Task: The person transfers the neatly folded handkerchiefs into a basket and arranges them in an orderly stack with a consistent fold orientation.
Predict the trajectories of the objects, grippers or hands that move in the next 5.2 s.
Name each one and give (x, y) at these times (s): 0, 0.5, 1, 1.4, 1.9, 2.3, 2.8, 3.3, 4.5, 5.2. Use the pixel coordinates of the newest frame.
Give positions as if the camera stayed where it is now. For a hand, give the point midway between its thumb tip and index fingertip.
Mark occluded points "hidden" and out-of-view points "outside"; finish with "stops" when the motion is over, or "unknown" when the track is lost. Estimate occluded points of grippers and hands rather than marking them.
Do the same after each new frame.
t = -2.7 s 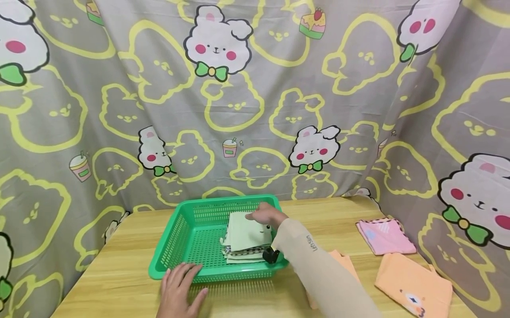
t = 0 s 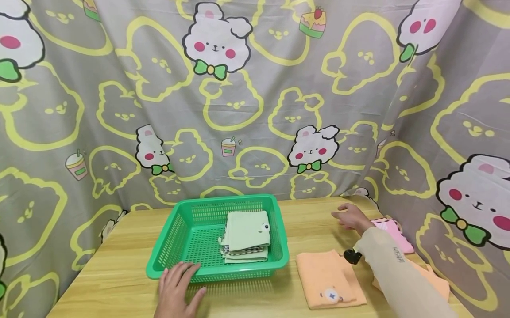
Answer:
pink patterned folded handkerchief: (390, 234) (390, 234) (383, 231) (376, 229) (349, 228) (348, 228) (341, 224) (337, 218) (342, 211) (341, 206)
right hand: (337, 212) (355, 222) (361, 223) (351, 224) (352, 224) (357, 224) (357, 223) (353, 222) (353, 214) (347, 207)

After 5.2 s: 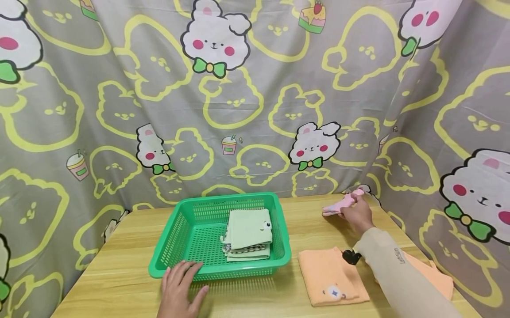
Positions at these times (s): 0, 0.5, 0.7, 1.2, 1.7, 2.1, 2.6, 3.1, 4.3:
pink patterned folded handkerchief: (343, 204) (340, 199) (339, 198) (335, 196) (333, 194) (330, 192) (327, 190) (322, 188) (314, 183)
right hand: (349, 205) (347, 200) (346, 198) (341, 195) (339, 194) (336, 192) (332, 189) (327, 186) (319, 181)

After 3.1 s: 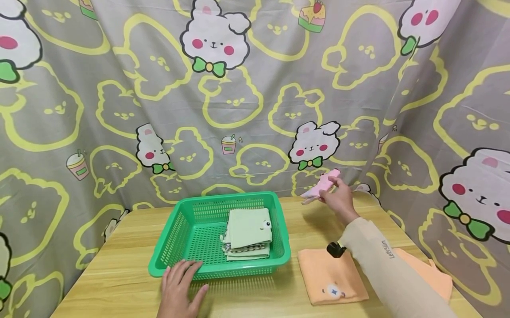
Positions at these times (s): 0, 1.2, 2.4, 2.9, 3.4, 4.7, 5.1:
pink patterned folded handkerchief: (321, 187) (313, 182) (302, 181) (300, 181) (297, 180) (289, 180) (287, 180)
right hand: (327, 185) (319, 181) (307, 179) (304, 179) (302, 178) (293, 178) (291, 177)

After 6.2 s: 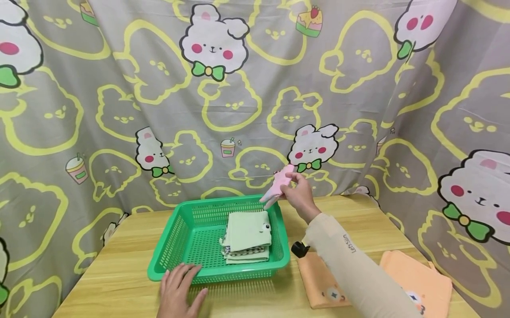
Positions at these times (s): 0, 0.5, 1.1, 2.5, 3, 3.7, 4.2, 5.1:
pink patterned folded handkerchief: (277, 185) (274, 188) (271, 190) (259, 193) (255, 196) (251, 202) (249, 203) (245, 205)
right hand: (284, 182) (281, 183) (276, 186) (266, 188) (262, 190) (260, 194) (257, 195) (252, 199)

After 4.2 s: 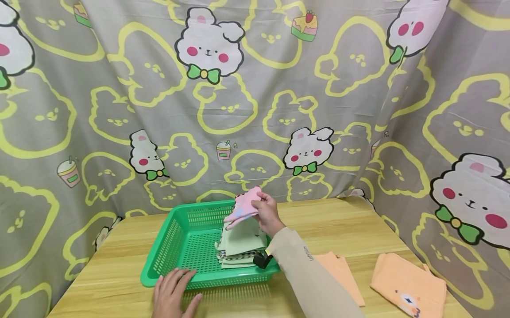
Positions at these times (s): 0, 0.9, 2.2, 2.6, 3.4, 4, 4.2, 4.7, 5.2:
pink patterned folded handkerchief: (245, 206) (241, 208) (235, 217) (236, 219) (239, 225) (241, 225) stops
right hand: (253, 198) (248, 202) (240, 206) (240, 207) (243, 212) (247, 218) (248, 222) stops

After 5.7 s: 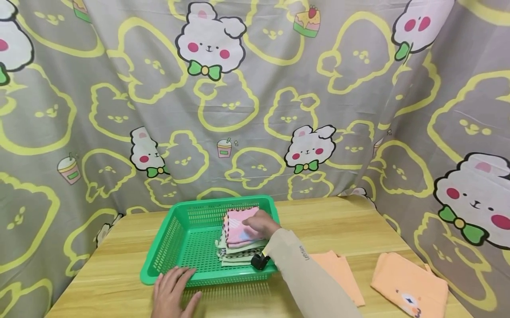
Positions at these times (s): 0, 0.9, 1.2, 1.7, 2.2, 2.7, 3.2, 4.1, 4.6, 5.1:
right hand: (246, 222) (249, 217) (249, 214) (248, 211) (249, 205) (261, 197) (277, 200) (293, 217) (298, 231) (297, 242)

